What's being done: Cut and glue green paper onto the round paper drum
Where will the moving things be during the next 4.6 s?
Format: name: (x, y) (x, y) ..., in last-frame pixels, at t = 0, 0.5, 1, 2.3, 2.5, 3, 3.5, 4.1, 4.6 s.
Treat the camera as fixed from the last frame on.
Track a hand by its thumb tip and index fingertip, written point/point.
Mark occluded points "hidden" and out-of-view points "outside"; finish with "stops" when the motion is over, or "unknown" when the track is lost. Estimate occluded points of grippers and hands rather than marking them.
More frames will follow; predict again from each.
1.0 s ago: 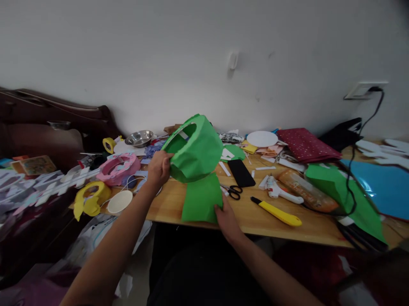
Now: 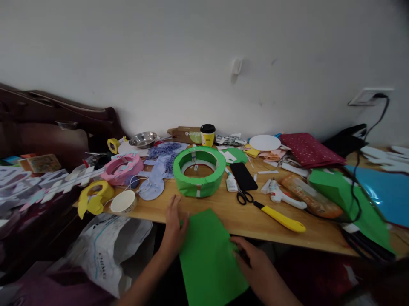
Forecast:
green paper sheet: (210, 258) (226, 246) (237, 238) (234, 231) (234, 231) (239, 228) (240, 227) (237, 220) (241, 226)
yellow utility knife: (281, 218) (281, 218) (277, 215) (237, 218) (232, 217) (230, 219) (226, 218) (247, 223) (275, 225)
left hand: (185, 213)/(180, 198) (205, 237)/(206, 220) (215, 226)/(216, 210) (216, 224)/(217, 210) (217, 225)/(218, 211) (217, 223)/(218, 209) (216, 223)/(215, 208) (220, 244)/(217, 238) (231, 244)/(227, 218)
right hand: (235, 251)/(227, 242) (270, 237)/(263, 222) (282, 234)/(281, 214) (241, 230)/(240, 215) (235, 228)/(235, 214) (235, 230)/(233, 216) (231, 231)/(228, 217) (255, 235)/(251, 220) (273, 235)/(273, 220)

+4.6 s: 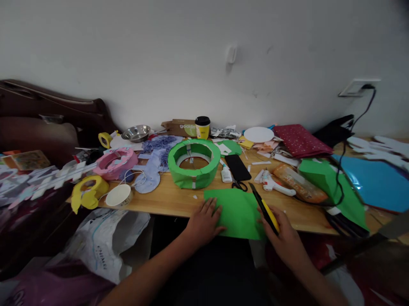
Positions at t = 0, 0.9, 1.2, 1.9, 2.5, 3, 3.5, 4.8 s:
green paper sheet: (235, 213) (210, 222) (209, 223) (211, 223) (214, 223) (214, 223) (215, 221) (201, 211)
yellow utility knife: (266, 211) (232, 208) (228, 207) (227, 210) (237, 229) (245, 245) (274, 217) (262, 208)
left hand: (225, 230)/(221, 207) (217, 211)/(219, 195) (219, 210)/(219, 196) (217, 204)/(219, 193) (220, 205)/(223, 194) (220, 206)/(223, 195) (220, 206)/(224, 195) (218, 223)/(228, 214)
right hand: (264, 220)/(265, 207) (236, 219)/(232, 204) (232, 218)/(230, 204) (235, 228)/(230, 209) (243, 251)/(238, 229) (254, 269)/(244, 242) (275, 230)/(269, 216) unknown

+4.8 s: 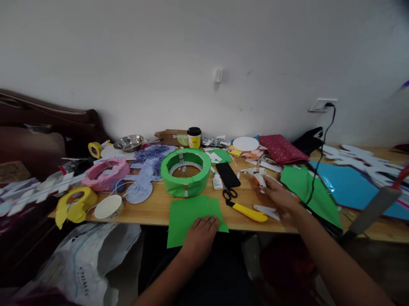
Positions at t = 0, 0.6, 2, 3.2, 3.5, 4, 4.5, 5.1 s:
green paper sheet: (194, 218) (192, 221) (130, 190) (146, 185) stops
green paper strip: hidden hidden (204, 215) (198, 158) (195, 162) (189, 164) stops
left hand: (210, 231)/(220, 221) (200, 229)/(209, 219) (118, 197)/(118, 198) (184, 163)/(185, 160) (180, 175)/(182, 168) (171, 178)/(175, 173) (175, 173)/(175, 165) (174, 172)/(179, 164)

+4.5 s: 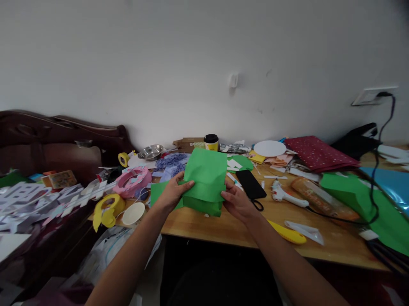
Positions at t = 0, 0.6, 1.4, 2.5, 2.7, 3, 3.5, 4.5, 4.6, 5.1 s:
green paper drum: (204, 184) (206, 184) (206, 190) (205, 195) (217, 195) (229, 201) (215, 173) (212, 180) (211, 180) (210, 183)
green paper strip: (206, 175) (207, 175) (205, 186) (205, 189) (219, 187) (222, 199) (226, 218) (228, 211) stops
white hot glue gun: (284, 195) (284, 195) (284, 195) (284, 195) (284, 195) (284, 195) (284, 195) (283, 188) (285, 187) (303, 186)
left hand: (194, 183)/(194, 173) (193, 182)/(198, 173) (190, 194)/(196, 183) (193, 218)/(196, 203) (194, 214)/(200, 198) (208, 228)/(211, 212) (210, 200)/(216, 190) (220, 198)/(223, 188) (217, 199)/(222, 188) (198, 215)/(188, 201)
right hand: (220, 193)/(214, 182) (223, 191)/(213, 178) (226, 199)/(220, 189) (229, 215)/(221, 205) (234, 225)/(227, 207) (243, 240)/(239, 227) (245, 233)/(241, 228) (278, 194)/(286, 183) (282, 193)/(289, 181) (316, 182)/(305, 197)

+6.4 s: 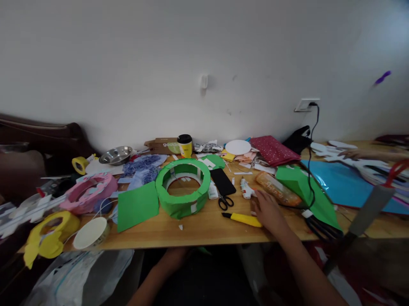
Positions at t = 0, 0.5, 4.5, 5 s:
green paper strip: (202, 251) (99, 232) (146, 208) hidden
black bag: (297, 141) (297, 141) (275, 138) (292, 142)
left hand: (195, 252)/(201, 241) (110, 242)/(111, 222) (141, 218)/(142, 209) unknown
right hand: (254, 201)/(253, 192) (265, 200)/(253, 191) (276, 127)/(280, 124) (250, 188)/(251, 185)

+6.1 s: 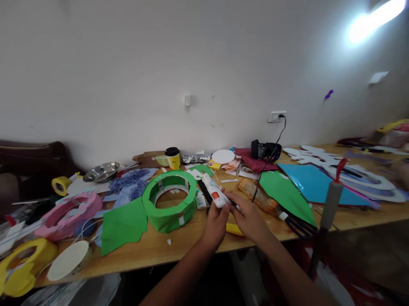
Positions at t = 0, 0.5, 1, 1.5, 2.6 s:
white hot glue gun: (216, 193) (214, 187) (220, 186) (229, 188) (228, 187)
long translucent glue stick: hidden (261, 203) (266, 193) (267, 178) (272, 180)
left hand: (229, 203)/(228, 191) (227, 188)/(227, 187) (237, 194)/(237, 190) (246, 204)/(247, 205) (242, 217)/(245, 206)
right hand: (228, 205)/(218, 197) (275, 198)/(251, 198) (255, 189)/(252, 187) (253, 178)/(250, 182) (231, 196)/(234, 201)

